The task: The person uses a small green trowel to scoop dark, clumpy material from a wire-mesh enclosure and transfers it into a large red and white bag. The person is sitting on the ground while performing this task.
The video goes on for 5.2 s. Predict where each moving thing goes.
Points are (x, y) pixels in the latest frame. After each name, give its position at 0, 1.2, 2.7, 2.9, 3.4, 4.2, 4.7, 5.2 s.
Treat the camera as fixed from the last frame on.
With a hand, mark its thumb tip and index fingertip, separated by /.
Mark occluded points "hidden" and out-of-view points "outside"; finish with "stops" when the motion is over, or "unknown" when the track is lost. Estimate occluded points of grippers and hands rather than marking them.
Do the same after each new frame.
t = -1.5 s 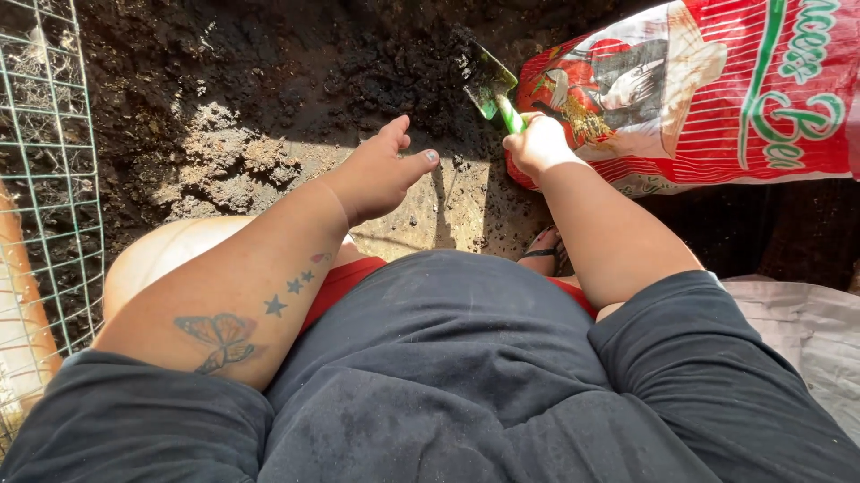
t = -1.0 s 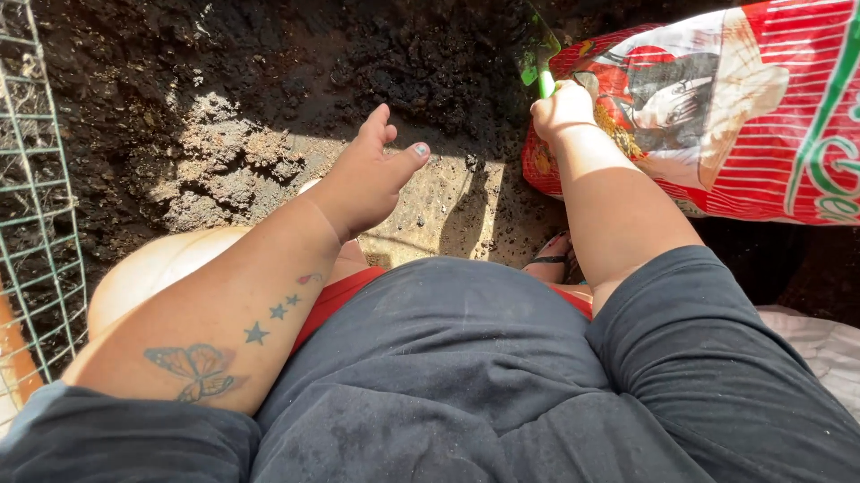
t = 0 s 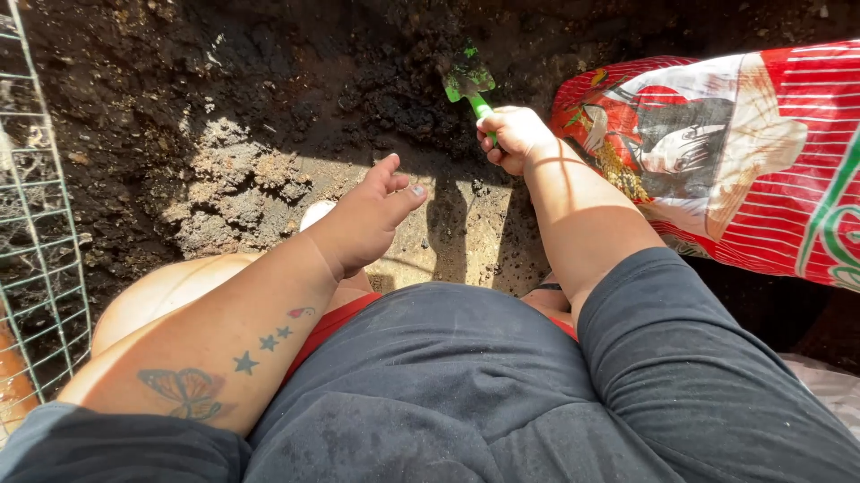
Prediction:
small green trowel: (473, 91) (547, 194) outside outside outside (652, 200) (507, 206) (506, 216)
left hand: (422, 188)/(388, 159) (420, 187)/(387, 159) (434, 215)/(418, 176) (434, 217)/(419, 176) (436, 222)/(420, 182) (429, 214)/(404, 178) (416, 211)/(396, 187) (414, 214)/(393, 189)
right hand: (483, 124)/(485, 116) (559, 241)/(549, 227) (829, 236)/outside (823, 242)/outside (837, 241)/outside (600, 265)/(611, 241) (517, 264)/(526, 257) (519, 267)/(527, 265)

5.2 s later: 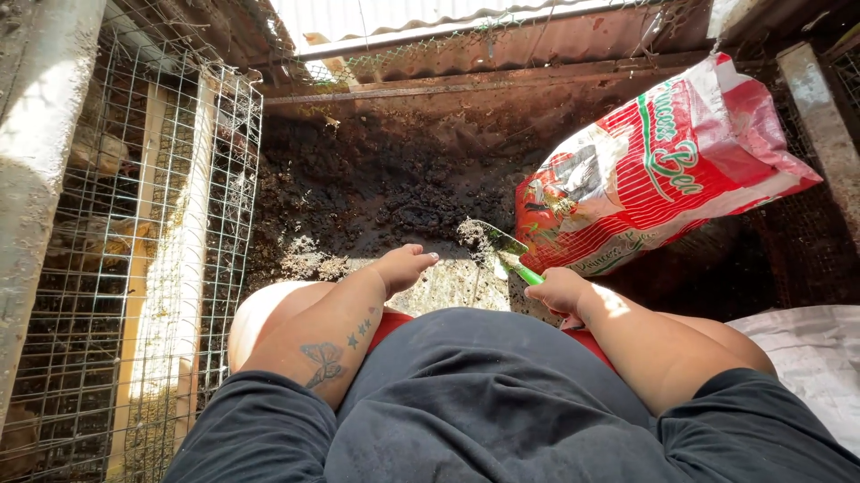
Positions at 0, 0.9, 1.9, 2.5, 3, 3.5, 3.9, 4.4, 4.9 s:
small green trowel: (511, 258) (520, 237) (531, 177) (506, 194) (507, 197) (596, 177) (547, 192) (543, 219) (534, 223)
left hand: (437, 261)/(421, 253) (425, 223)/(406, 225) (430, 245)/(416, 231) (435, 246)/(417, 236) (437, 247)/(417, 234) (437, 254)/(418, 235) (436, 262)/(414, 244) (435, 261)/(415, 242) (441, 267)/(423, 248)
right hand: (531, 297)/(540, 297) (534, 280)/(538, 280) (516, 203)/(531, 191) (507, 233)/(521, 240) (522, 210)/(517, 220) (566, 206)/(569, 203) (545, 235)/(552, 231) (546, 271)/(553, 261) (540, 276)/(547, 268)

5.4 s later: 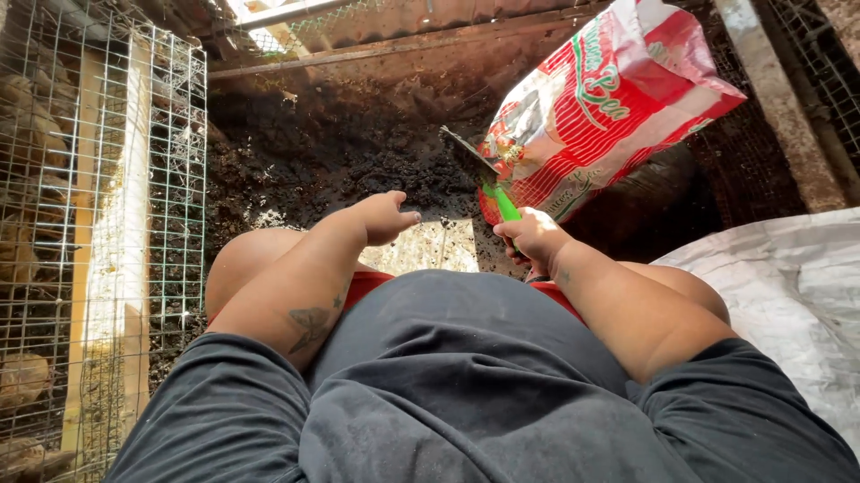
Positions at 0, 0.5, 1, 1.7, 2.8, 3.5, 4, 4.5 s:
small green trowel: (489, 180) (484, 186) (484, 196) (481, 212) (476, 208) (474, 211) (476, 213) (474, 218)
left hand: (416, 218)/(399, 201) (389, 188)/(367, 167) (390, 221)/(373, 202) (383, 215)/(370, 200) (363, 231)/(373, 245) (366, 237)/(372, 238) (372, 232)/(370, 236) (375, 232)/(371, 237)
right hand: (498, 229)/(502, 225) (490, 234)/(494, 231) (492, 243)/(497, 243) (492, 253)/(497, 250) (492, 254)/(495, 249) (494, 256)/(497, 252) (495, 257)/(498, 255) (494, 259)/(497, 259)

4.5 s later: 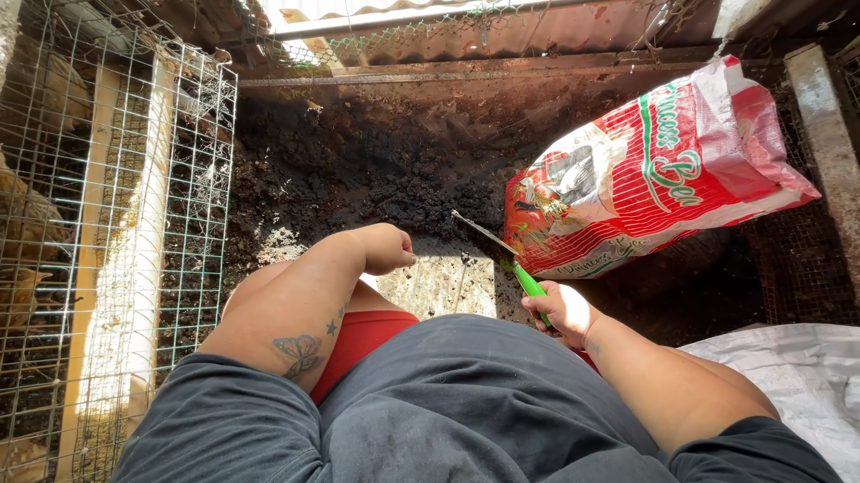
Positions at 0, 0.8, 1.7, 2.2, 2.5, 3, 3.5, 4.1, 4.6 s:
left hand: (410, 263)/(403, 266) (409, 253)/(402, 265) (413, 240)/(402, 255) (413, 243)/(403, 257) (411, 244)/(401, 258) (410, 242)/(405, 256) (403, 247)/(416, 261) stops

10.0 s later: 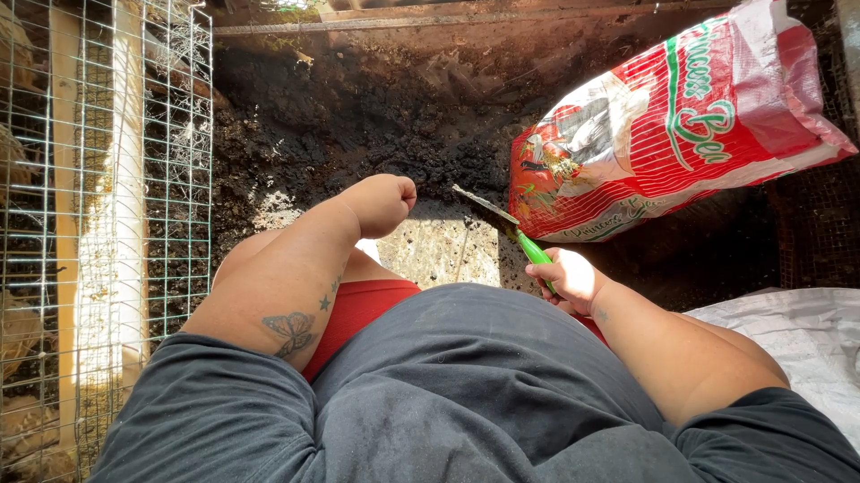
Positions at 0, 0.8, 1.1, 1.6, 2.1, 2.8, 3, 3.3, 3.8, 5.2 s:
left hand: (396, 208)/(405, 220) (391, 215)/(407, 228) (392, 214)/(409, 227) (396, 215)/(410, 228) (395, 216)/(410, 228) (399, 214)/(410, 227) (401, 215)/(411, 228) (399, 218)/(409, 230) (399, 217)/(411, 229) (403, 208)/(396, 162)
right hand: (529, 270)/(534, 274) (528, 271)/(534, 274) (528, 271)/(534, 275) (527, 272)/(533, 275) (528, 271)/(534, 276) (527, 272)/(533, 275) (527, 271)/(533, 275) (528, 272)/(534, 276) (529, 271)/(537, 277) (523, 224)/(531, 246)

